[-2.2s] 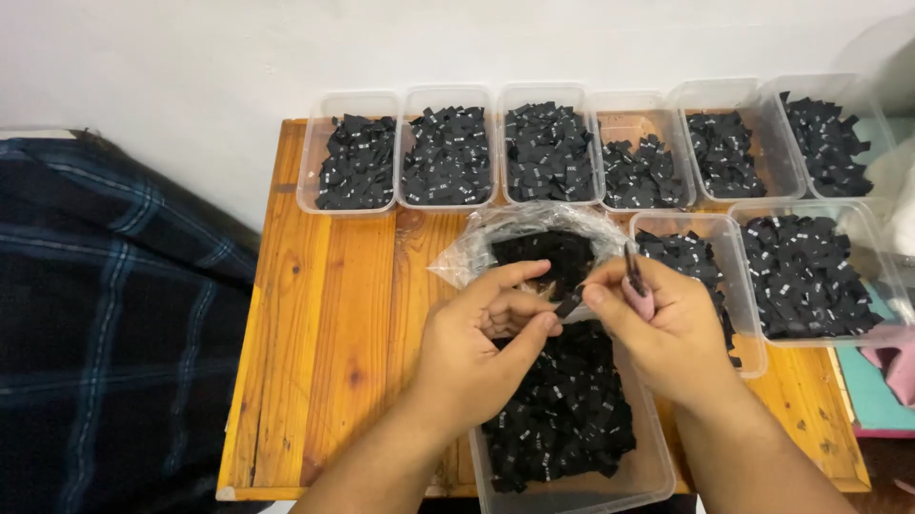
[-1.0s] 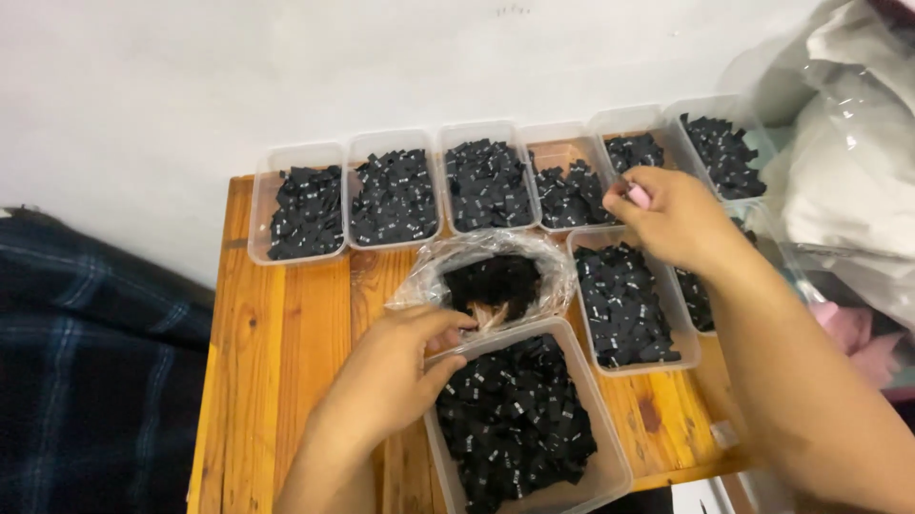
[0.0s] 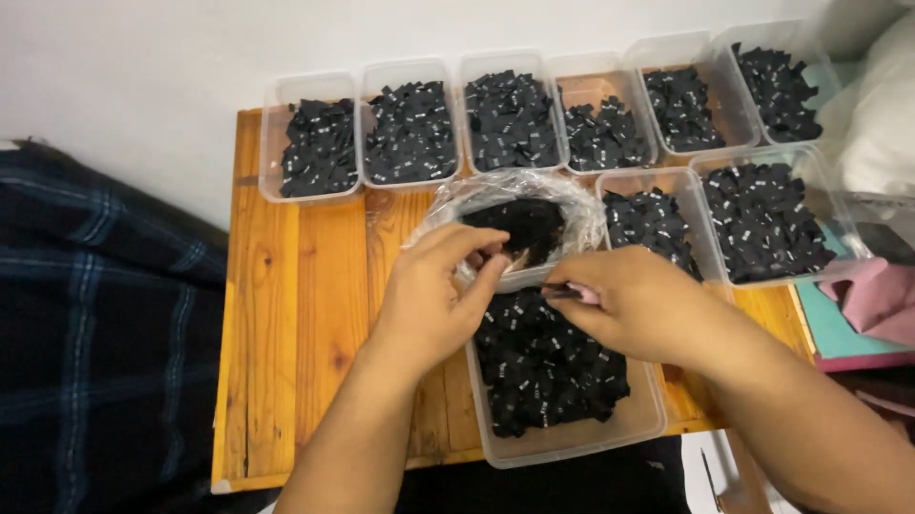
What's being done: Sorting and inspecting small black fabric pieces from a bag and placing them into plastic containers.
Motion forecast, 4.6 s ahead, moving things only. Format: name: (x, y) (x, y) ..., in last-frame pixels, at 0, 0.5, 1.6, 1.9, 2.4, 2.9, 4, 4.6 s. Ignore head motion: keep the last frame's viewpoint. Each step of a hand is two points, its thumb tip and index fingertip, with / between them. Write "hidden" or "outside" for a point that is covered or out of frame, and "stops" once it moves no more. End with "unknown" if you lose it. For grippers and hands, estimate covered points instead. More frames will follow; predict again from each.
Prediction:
pink-handled thread snips: (575, 293) (546, 324) (597, 217) (597, 189) (597, 184) (610, 198) (596, 208) (599, 206)
small black fabric label: hidden hidden (533, 224) (534, 207) (527, 199) (538, 211) (531, 213) (528, 209)
left hand: (503, 259)/(510, 241) (463, 240)/(483, 225) (520, 226)/(512, 216) (515, 215)/(500, 206) (514, 208)/(493, 196) (524, 223)/(508, 206) (518, 220)/(517, 209) (512, 215)/(515, 209)
right hand: (562, 298)/(546, 289) (562, 323)/(565, 329) (541, 209)/(528, 199) (555, 209)/(545, 190) (533, 194)/(540, 187) (558, 204)/(559, 203) (547, 211)/(544, 210) (551, 204)/(550, 201)

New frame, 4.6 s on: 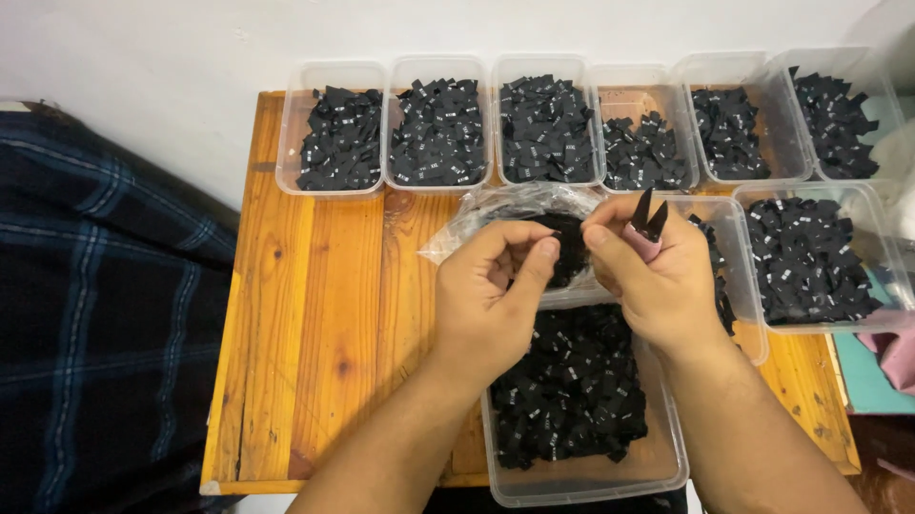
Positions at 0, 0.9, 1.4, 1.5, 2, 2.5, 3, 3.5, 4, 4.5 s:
pink-handled thread snips: (643, 236) (593, 268) (591, 271) (592, 271) (589, 269) (593, 259) stops
small black fabric label: (566, 233) (550, 248) stops
left hand: (550, 239)/(554, 232) (537, 249)/(546, 249) (538, 250)/(547, 252) (538, 249)/(548, 255) (536, 248)/(545, 251) (538, 241)/(542, 222) (539, 247)/(543, 235) stops
right hand: (590, 228)/(589, 224) (573, 265)/(555, 255) (571, 273)/(557, 262) (570, 273)/(556, 262) (567, 265)/(563, 263) (570, 249)/(567, 256) stops

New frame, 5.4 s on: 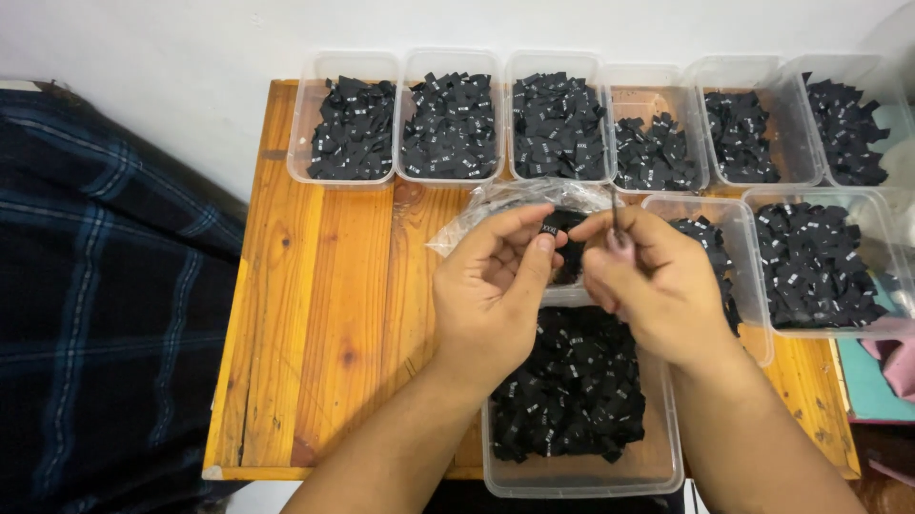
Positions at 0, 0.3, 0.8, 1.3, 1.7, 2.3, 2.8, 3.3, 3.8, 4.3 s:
pink-handled thread snips: (619, 240) (652, 248) (652, 252) (641, 233) (638, 233) (611, 270) (600, 275) (595, 272) (626, 262) (694, 238)
small black fabric label: (552, 227) (561, 256) hidden hidden hidden hidden hidden hidden hidden hidden
left hand: (547, 237)/(551, 207) (548, 244)/(562, 245) (614, 288)/(610, 279) (604, 275)/(597, 275) (605, 281)/(602, 277) (619, 292)/(595, 309) (612, 288)/(595, 307) (611, 286)/(606, 295) (615, 295)/(614, 292) (591, 271)/(604, 247)
right hand: (591, 258)/(579, 238) (687, 216)/(610, 222) (669, 257)/(597, 220) (628, 248)/(611, 224) (631, 238)/(614, 220) (650, 233)/(621, 249) (615, 249)/(590, 271) (601, 259)/(576, 258) (666, 225)/(633, 233) (681, 232)/(638, 228)

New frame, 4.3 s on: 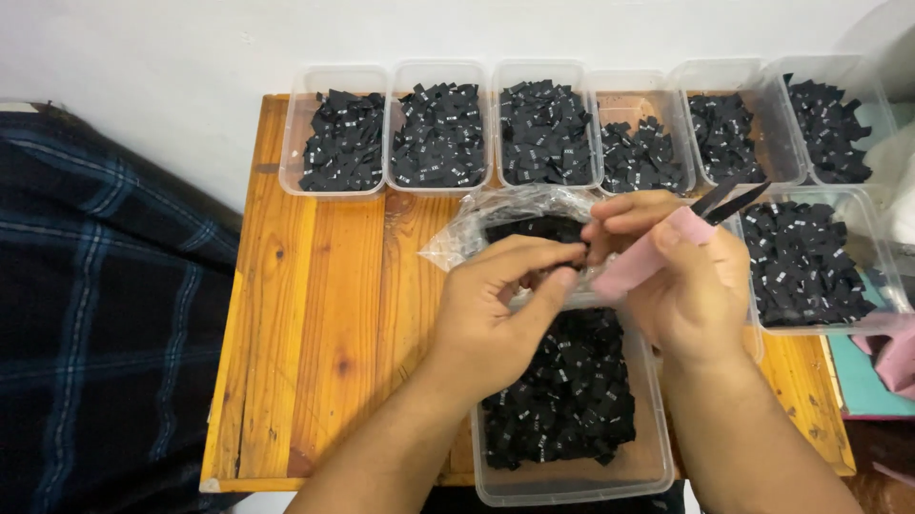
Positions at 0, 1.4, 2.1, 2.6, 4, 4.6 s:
pink-handled thread snips: (672, 240) (662, 247) (663, 245) (669, 234) (666, 241) (642, 260)
left hand: (572, 275)/(585, 251) (587, 279)/(575, 258) (578, 273)/(575, 267) (572, 269)/(571, 260) (582, 274)/(565, 247) (558, 264)/(555, 258)
right hand: (658, 234)/(618, 231) (594, 243)/(590, 241) (593, 241)/(594, 237) (602, 230)/(607, 230) (604, 235)/(600, 237) (573, 258)/(574, 251)

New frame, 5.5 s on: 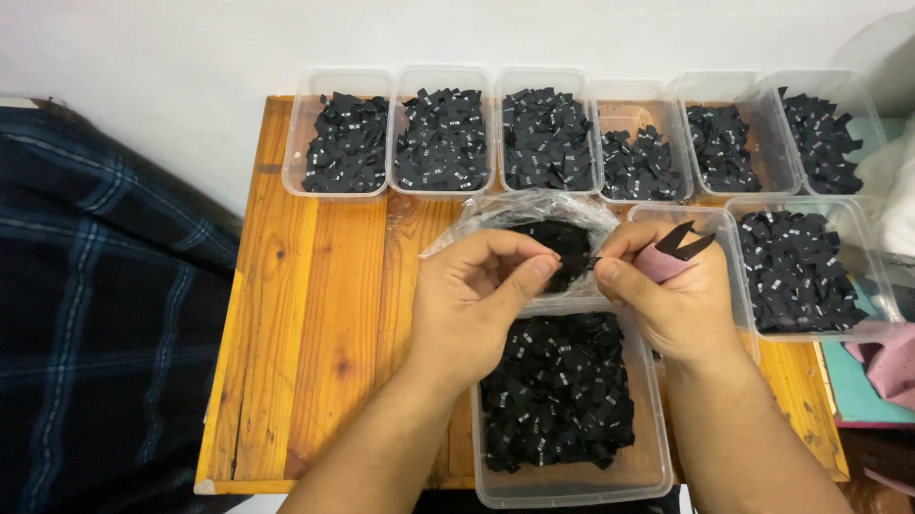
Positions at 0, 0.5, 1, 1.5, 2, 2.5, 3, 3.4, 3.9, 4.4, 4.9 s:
pink-handled thread snips: (665, 258) (646, 259) (641, 263) (625, 283) (632, 275) (610, 259) (591, 271) (597, 277) stops
small black fabric label: (575, 261) (563, 261) (566, 271) (558, 273) (558, 260) (549, 257) (546, 255) (546, 259) stops
left hand: (552, 259)/(551, 249) (554, 263)/(550, 255) (562, 272)/(549, 265) (555, 264)/(546, 259) (563, 275)/(556, 245) (550, 269)/(547, 257) (540, 264)/(548, 250) (545, 267)/(547, 255) (549, 271)/(550, 263) stops
right hand: (594, 257)/(600, 257) (588, 260)/(583, 257) (582, 270)/(581, 260) (559, 286)/(561, 286) (567, 277)/(574, 278) (613, 276)/(562, 245) (586, 283)/(570, 263) (579, 283)/(571, 270) (579, 284)/(567, 275) stops

